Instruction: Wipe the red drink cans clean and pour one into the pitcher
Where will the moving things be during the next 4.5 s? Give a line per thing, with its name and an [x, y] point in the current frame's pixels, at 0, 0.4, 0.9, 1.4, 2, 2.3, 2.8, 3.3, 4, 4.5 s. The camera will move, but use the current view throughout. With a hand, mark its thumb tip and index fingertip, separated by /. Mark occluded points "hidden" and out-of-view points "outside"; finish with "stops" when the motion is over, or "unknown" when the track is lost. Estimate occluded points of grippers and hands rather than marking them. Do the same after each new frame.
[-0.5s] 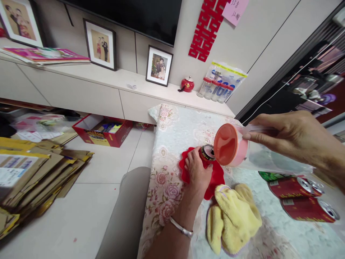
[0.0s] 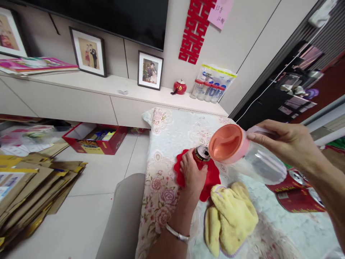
yellow towel: [231, 217] [231, 217] [231, 217] [231, 217] [231, 217] [231, 217] [226, 213] [238, 210] [229, 205] [227, 205]
left hand: [202, 167]/[195, 151] [203, 166]/[194, 150] [204, 163]/[196, 150] [205, 165]/[198, 151] [207, 165]/[199, 152] [208, 165]/[199, 152] [207, 166]/[199, 153] [207, 169]/[202, 153] [211, 167]/[204, 153] [211, 168]/[205, 154]

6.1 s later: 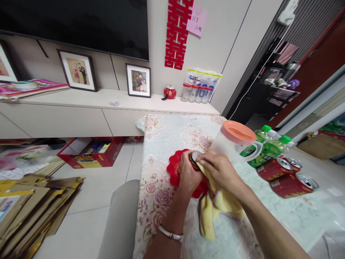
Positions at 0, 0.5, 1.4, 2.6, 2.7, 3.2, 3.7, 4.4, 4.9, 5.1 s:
open red drink can: [195, 162] [192, 158] [181, 154] [198, 165] [198, 165] [207, 168] [205, 166] [202, 166] [199, 164] [195, 162]
yellow towel: [218, 199] [214, 189] [220, 190] [230, 200] [231, 200] [233, 197] stops
left hand: [203, 165]/[195, 154] [201, 162]/[191, 147] [195, 157]/[176, 146] [209, 170]/[192, 153] [209, 170]/[192, 153] [216, 174]/[200, 156] [213, 173]/[197, 154] [211, 171]/[195, 154] [208, 170]/[189, 154] [202, 167]/[185, 151]
right hand: [202, 160]/[201, 165] [217, 149]/[216, 148] [228, 155]/[227, 154] [215, 160]/[208, 158] [219, 161]/[212, 158] [222, 160]/[209, 152] [221, 158]/[204, 156] [219, 163]/[209, 150] [213, 158]/[199, 162] [208, 160]/[201, 170]

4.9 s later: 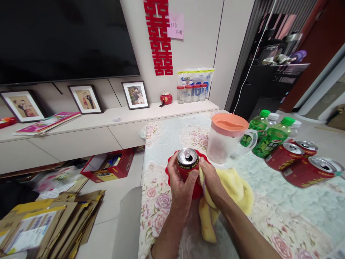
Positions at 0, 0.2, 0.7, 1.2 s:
open red drink can: [188, 163] [184, 162] [192, 163] [197, 168]
left hand: [195, 168]/[178, 154] [190, 166]/[175, 152] [195, 166]/[182, 152] [202, 172]/[191, 156]
right hand: [200, 155]/[190, 161] [197, 157]/[193, 169] [209, 159]/[202, 151] [212, 153]/[201, 150]

